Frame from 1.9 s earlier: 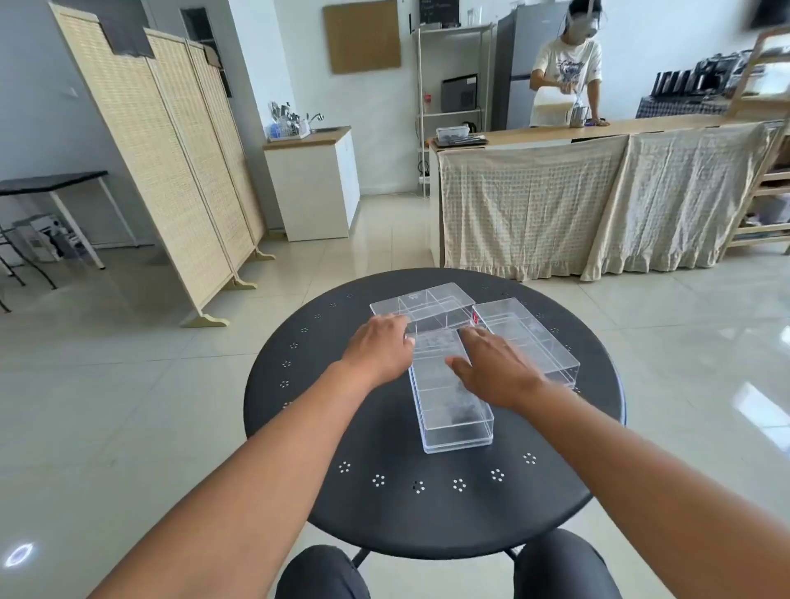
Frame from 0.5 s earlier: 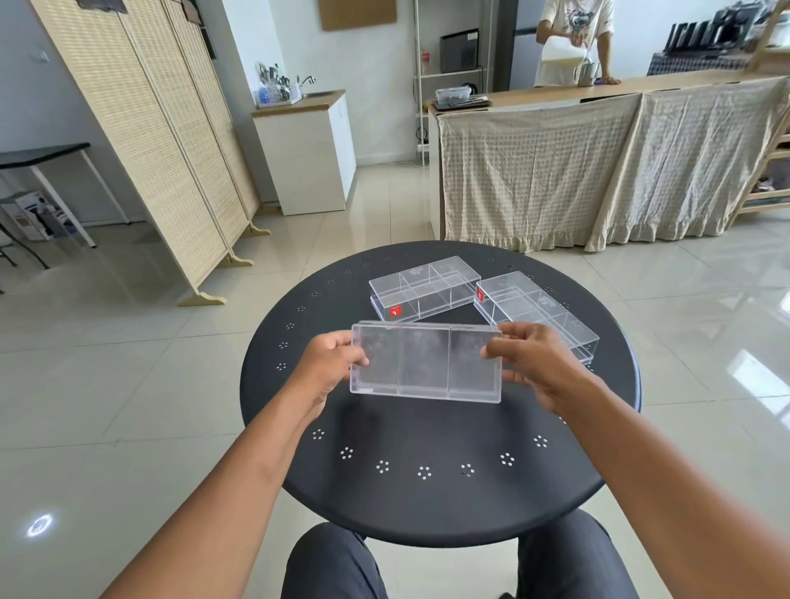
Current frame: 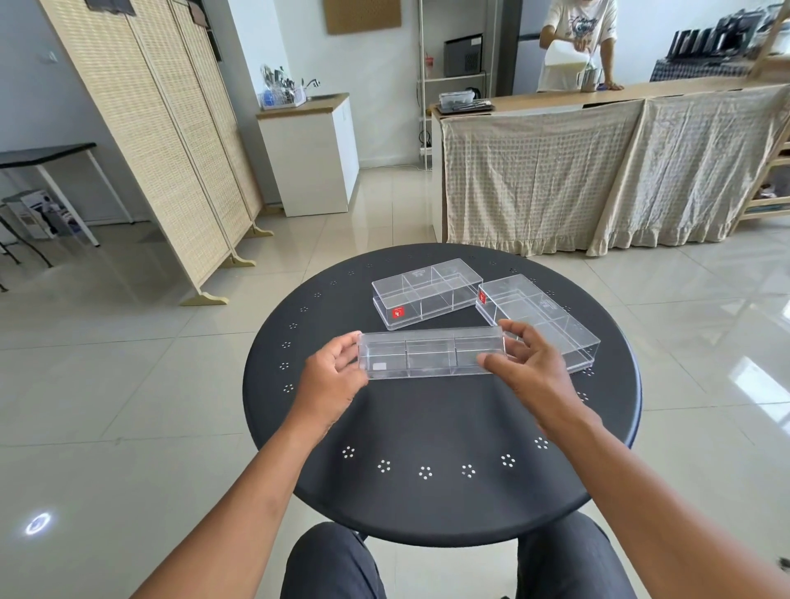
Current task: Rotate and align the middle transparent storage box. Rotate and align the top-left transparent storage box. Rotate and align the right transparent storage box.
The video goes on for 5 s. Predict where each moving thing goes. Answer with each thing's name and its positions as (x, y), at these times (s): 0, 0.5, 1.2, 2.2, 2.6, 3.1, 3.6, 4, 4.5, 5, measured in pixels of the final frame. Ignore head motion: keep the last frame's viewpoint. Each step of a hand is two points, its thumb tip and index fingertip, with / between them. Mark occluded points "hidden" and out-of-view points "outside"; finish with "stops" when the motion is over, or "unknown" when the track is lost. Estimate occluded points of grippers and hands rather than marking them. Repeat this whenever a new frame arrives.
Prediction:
clear plastic storage box: (432, 353) (435, 377) (440, 387) stops
clear plastic storage box: (427, 293) (427, 293) (426, 288) (397, 277) (400, 285) (407, 290) (405, 304) stops
left hand: (365, 374)/(365, 339) (363, 391)/(374, 367) (385, 292)/(375, 299) (351, 279)/(348, 264) (354, 298)/(351, 275) (356, 275)/(350, 301) (363, 323)/(349, 333) (355, 306)/(357, 302) (496, 279)/(487, 267) (500, 307)/(496, 308)
right hand: (479, 354)/(493, 329) (494, 376)/(498, 353) (449, 249)/(466, 256) (435, 271)/(441, 253) (445, 294)/(453, 267) (452, 301)/(458, 281) (454, 307)/(460, 316) (483, 281)/(493, 287) (568, 339)/(600, 374) (608, 327)/(612, 342)

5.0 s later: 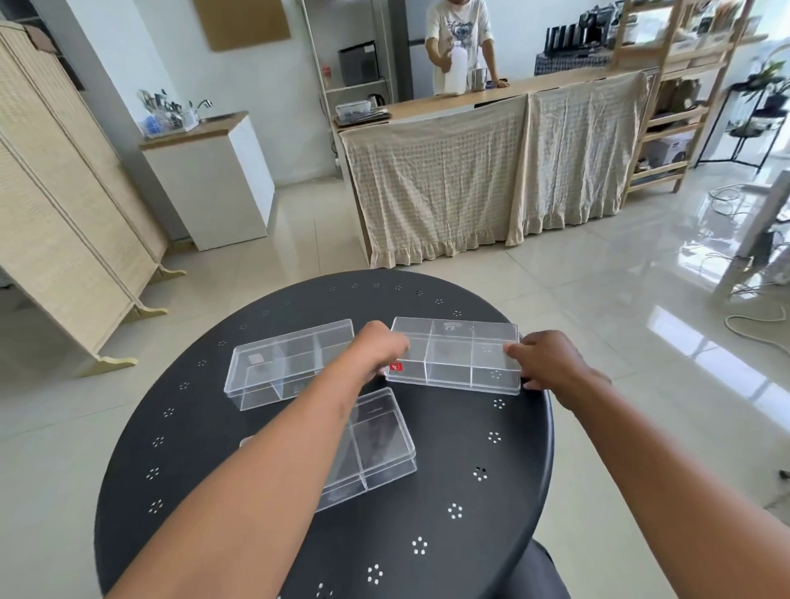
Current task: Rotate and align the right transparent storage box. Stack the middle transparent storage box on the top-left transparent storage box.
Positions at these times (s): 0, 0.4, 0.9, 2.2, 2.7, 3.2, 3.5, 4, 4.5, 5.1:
clear plastic storage box: (355, 455) (355, 455) (355, 455) (355, 455) (355, 455) (355, 455) (355, 455) (355, 455) (332, 449) (224, 387)
clear plastic storage box: (290, 363) (290, 363) (290, 363) (289, 366) (244, 338) (235, 337) stops
clear plastic storage box: (453, 354) (459, 323) (449, 333) (454, 351) stops
left hand: (400, 349)/(394, 352) (392, 319)/(377, 327) (383, 310)/(372, 335) (225, 377)/(210, 380) (187, 359)/(189, 359) (183, 346)/(185, 349) (157, 366)/(163, 368) (214, 447)/(216, 440) (230, 493)/(228, 530) (119, 402)/(137, 414)
right hand: (511, 351)/(517, 367) (513, 327)/(513, 314) (513, 301)/(515, 306) (336, 343)/(341, 345) (305, 330)/(287, 325) (286, 319)/(276, 321) (282, 306)/(299, 307) (367, 364)/(370, 367) (395, 425)/(386, 442) (283, 368)/(281, 378)

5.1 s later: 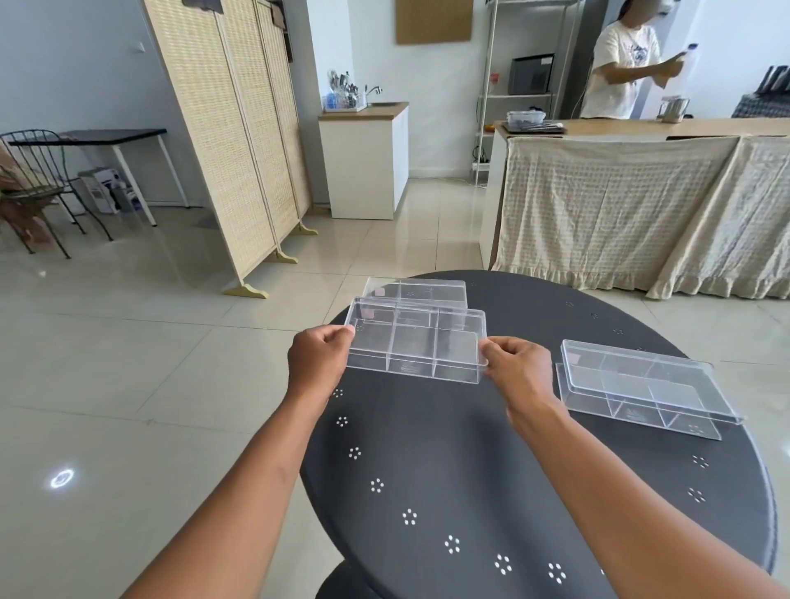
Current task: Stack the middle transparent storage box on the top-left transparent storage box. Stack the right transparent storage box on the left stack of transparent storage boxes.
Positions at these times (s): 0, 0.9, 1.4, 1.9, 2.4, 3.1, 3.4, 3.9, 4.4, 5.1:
clear plastic storage box: (644, 388) (644, 388) (644, 388) (644, 388) (644, 388) (564, 356) (452, 360) (397, 383) (401, 380) (402, 379)
left hand: (348, 324)/(355, 339) (355, 325)/(351, 337) (355, 323)/(358, 342) (359, 311)/(356, 307) (533, 355)/(539, 364) (492, 345)/(479, 379) (380, 345)/(386, 364) (325, 374)/(324, 401) (331, 369)/(330, 397) (336, 367)/(336, 387)
right hand: (483, 343)/(476, 351) (466, 335)/(462, 344) (465, 332)/(462, 342) (497, 314)/(495, 320) (722, 342)/(714, 344) (651, 358)/(639, 369) (536, 356)/(529, 371) (464, 378)/(464, 398) (465, 376)/(462, 392) (466, 373)/(463, 390)

